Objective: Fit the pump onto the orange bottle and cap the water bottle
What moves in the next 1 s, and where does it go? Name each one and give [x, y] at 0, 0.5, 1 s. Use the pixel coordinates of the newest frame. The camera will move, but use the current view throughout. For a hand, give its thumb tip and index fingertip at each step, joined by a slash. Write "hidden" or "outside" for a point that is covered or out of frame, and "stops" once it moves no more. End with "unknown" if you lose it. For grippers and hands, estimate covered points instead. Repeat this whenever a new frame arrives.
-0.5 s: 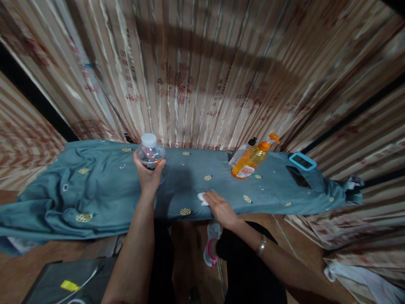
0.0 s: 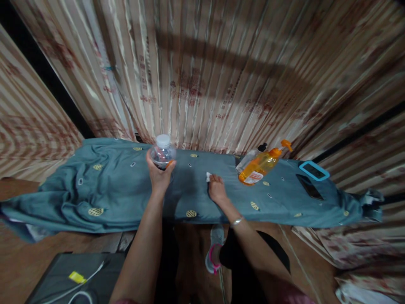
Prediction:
white tissue: [209, 177] [216, 172] [181, 170]
right hand: [204, 186]/[207, 179] [211, 179]/[212, 173] [178, 178]/[179, 171]

